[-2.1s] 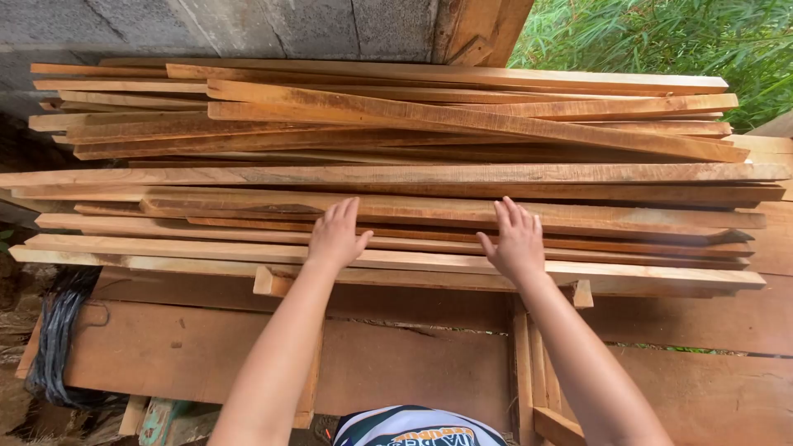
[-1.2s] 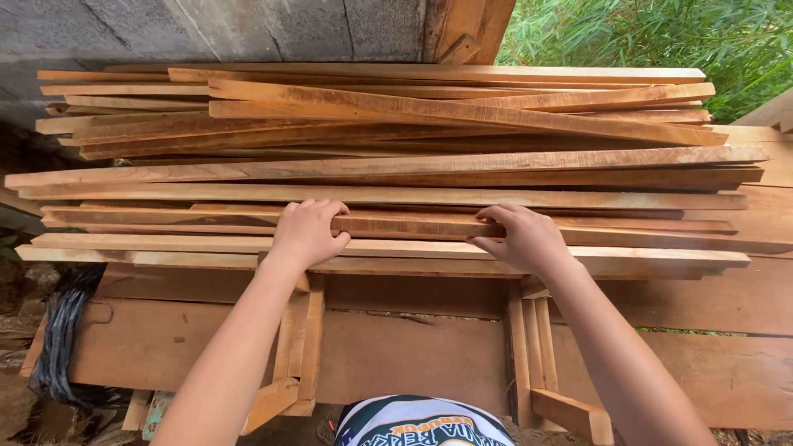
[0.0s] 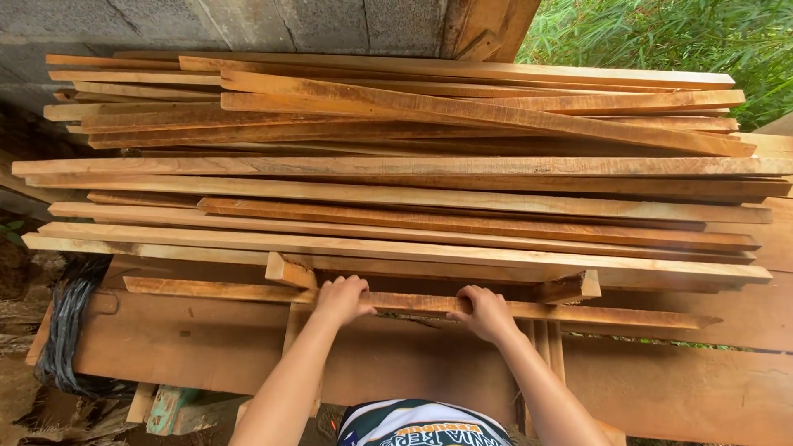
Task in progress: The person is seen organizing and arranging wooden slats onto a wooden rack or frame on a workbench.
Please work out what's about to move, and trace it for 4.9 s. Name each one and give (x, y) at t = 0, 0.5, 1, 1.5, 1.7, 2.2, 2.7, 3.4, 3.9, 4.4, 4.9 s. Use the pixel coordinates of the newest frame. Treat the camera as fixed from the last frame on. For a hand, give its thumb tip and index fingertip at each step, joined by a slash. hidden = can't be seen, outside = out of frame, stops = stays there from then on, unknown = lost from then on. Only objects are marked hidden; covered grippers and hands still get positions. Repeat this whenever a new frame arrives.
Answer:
brown wooden slat with pointed ends: (419, 302) (421, 305) (415, 339) (412, 378) (416, 377) (420, 375) (415, 378) (411, 386) stops
left hand: (372, 309)/(365, 294) (374, 314)/(372, 295) (379, 342)/(368, 323) (374, 387)/(364, 361) (373, 383)/(367, 360) (376, 378)/(370, 361) (368, 383)/(355, 366) (369, 389)/(367, 365) (378, 378)/(370, 371) stops
right hand: (454, 314)/(461, 298) (447, 314)/(452, 299) (442, 347)/(449, 333) (443, 387)/(448, 369) (444, 388)/(450, 369) (445, 386)/(454, 370) (438, 398)/(453, 378) (436, 396)/(451, 376) (438, 388)/(450, 381) (435, 388)/(450, 382) (432, 392)/(447, 384)

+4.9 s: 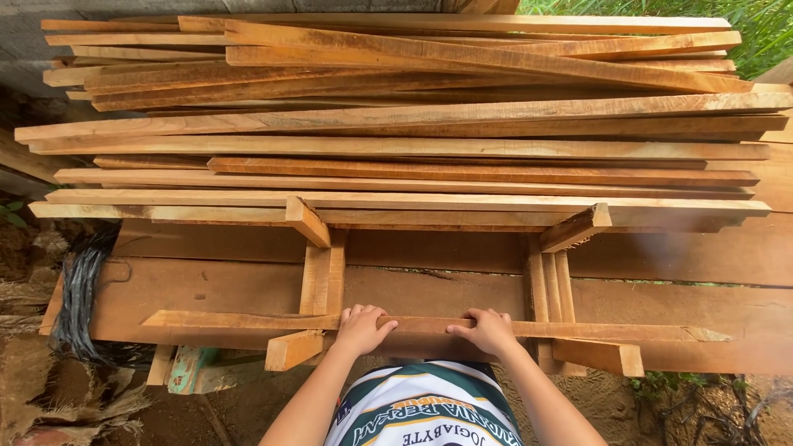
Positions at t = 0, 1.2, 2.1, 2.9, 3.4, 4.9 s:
reddish-orange wooden slat: (481, 171) (481, 169) (442, 150) (428, 247) (433, 254) (441, 308)
left hand: (393, 323)/(386, 319) (398, 193)/(385, 172) (386, 171)/(375, 134) (391, 261)/(389, 242) (390, 265)/(387, 250) (398, 331)/(393, 303)
right hand: (448, 328)/(461, 323) (470, 193)/(486, 170) (494, 175)/(505, 147) (465, 264)/(470, 243) (455, 264)/(458, 249) (441, 320)/(458, 306)

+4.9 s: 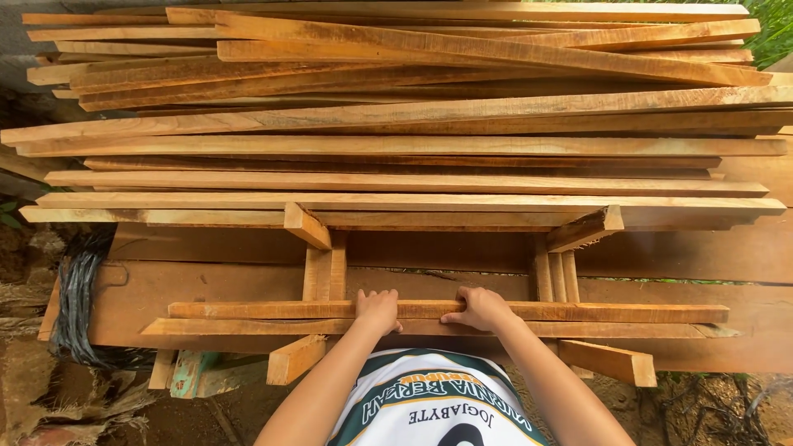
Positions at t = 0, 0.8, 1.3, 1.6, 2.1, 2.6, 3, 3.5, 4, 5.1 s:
brown wooden slat with pointed ends: (431, 328) (431, 328) (431, 328) (431, 328) (434, 324) (434, 318) (425, 295) (434, 287) stops
reddish-orange wooden slat: (442, 310) (443, 309) (441, 308) (441, 309) (440, 307) (440, 308) (440, 310) (440, 312) (441, 328) (442, 332)
left hand: (398, 331)/(392, 302) (398, 329)/(398, 299) (400, 327)/(398, 298) (400, 329)/(396, 294) (390, 322)/(406, 296) (384, 331)/(403, 311) (395, 295)/(394, 278) (399, 328)/(392, 304) (397, 331)/(387, 319) (398, 325)/(394, 315)
right hand: (442, 322)/(460, 307) (446, 320)/(454, 302) (438, 334)/(453, 305) (438, 315)/(455, 307) (441, 345)/(443, 302) (457, 334)/(449, 318) (452, 293)/(452, 290) (448, 322)/(451, 304) (447, 335)/(462, 327) (447, 320)/(457, 315)

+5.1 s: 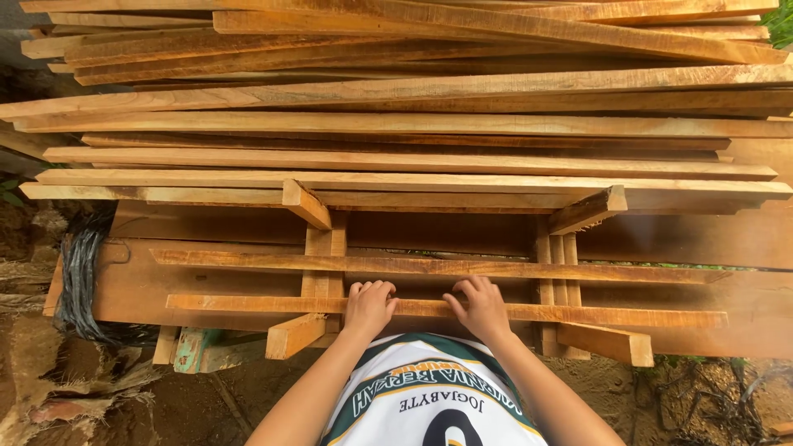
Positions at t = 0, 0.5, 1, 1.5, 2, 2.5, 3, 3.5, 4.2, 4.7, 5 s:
brown wooden slat with pointed ends: (434, 266) (431, 287) (432, 287) (430, 286) (433, 289) (435, 289) (436, 283) stops
golden wooden slat with notched end: (499, 20) (499, 20) (499, 20) (499, 20) (499, 20) (499, 20) (499, 20) (485, 35) (463, 118) (431, 232) (434, 232)
left hand: (396, 302)/(392, 293) (399, 297)/(385, 280) (398, 310)/(386, 284) (397, 304)/(385, 275) (398, 306)/(385, 280) (399, 306)/(383, 281) (417, 170)/(408, 159) (403, 49)/(383, 6) (413, 126)/(396, 77) (399, 241)/(394, 224) (396, 241)/(389, 224)
right hand: (445, 297)/(456, 292) (456, 288)/(459, 283) (450, 299)/(464, 286) (446, 291)/(455, 279) (433, 302)/(455, 288) (429, 308)/(456, 294) (481, 134)/(488, 124) (517, 55)/(530, 30) (519, 137)/(525, 110) (462, 243)/(464, 226) (453, 241)/(456, 226)

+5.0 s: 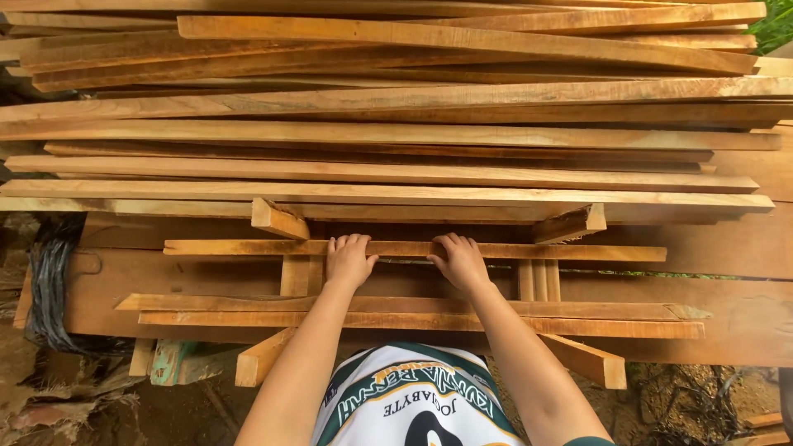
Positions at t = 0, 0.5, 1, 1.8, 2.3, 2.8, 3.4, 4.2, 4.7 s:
brown wooden slat with pointed ends: (411, 305) (411, 305) (411, 305) (420, 277) (419, 285) (419, 285) (413, 276) (409, 289) (412, 290)
reddish-orange wooden slat: (420, 321) (420, 321) (420, 321) (427, 292) (426, 300) (426, 300) (420, 291) (416, 305) (419, 308)
golden wooden slat with notched end: (413, 248) (412, 292) (414, 293) (427, 260) (423, 323) stops
left hand: (374, 258)/(367, 239) (380, 323)/(364, 284) (375, 337)/(368, 288) (384, 269)/(373, 245) (382, 336)/(372, 322) (378, 333)/(374, 312) (380, 332)/(367, 293) (381, 329)/(362, 277) (378, 332)/(362, 282)
right hand: (432, 258)/(436, 241) (425, 296)/(435, 286) (420, 345)/(427, 286) (431, 268)/(441, 250) (439, 339)/(446, 319) (440, 337)/(442, 315) (404, 283)/(421, 267) (396, 298)/(423, 288) (393, 299)/(422, 288)

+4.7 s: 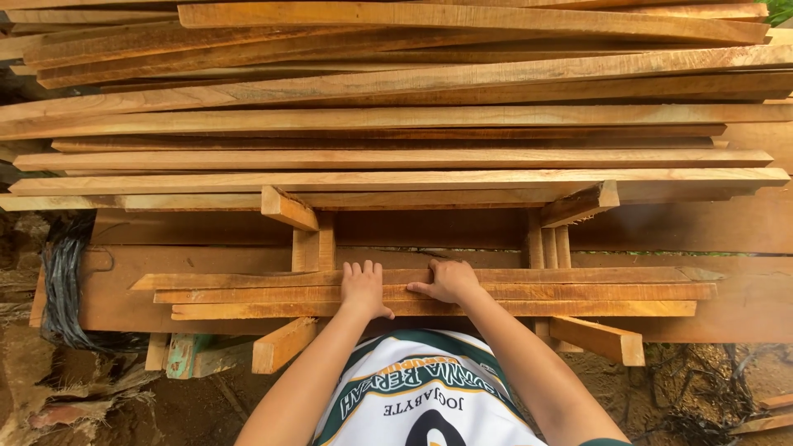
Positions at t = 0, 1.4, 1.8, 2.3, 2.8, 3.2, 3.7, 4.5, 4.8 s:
slightly curved golden wooden slat: (475, 16) (464, 28) (443, 189) (428, 234) (427, 239) (431, 255) (432, 261) (426, 256) (427, 258)
left hand: (391, 319)/(374, 271) (410, 56)/(406, 11) (437, 199)/(394, 197) (394, 243)/(388, 231) (397, 249)/(384, 231) (405, 277)/(386, 248) (406, 287)/(383, 253) stops
right hand: (406, 285)/(433, 275) (511, 53)/(521, 16) (489, 201)/(509, 198) (455, 246)/(459, 229) (437, 248)/(450, 230) (436, 255)/(450, 248) (435, 263)/(451, 254) (432, 263)/(446, 248) (430, 263)/(444, 249)

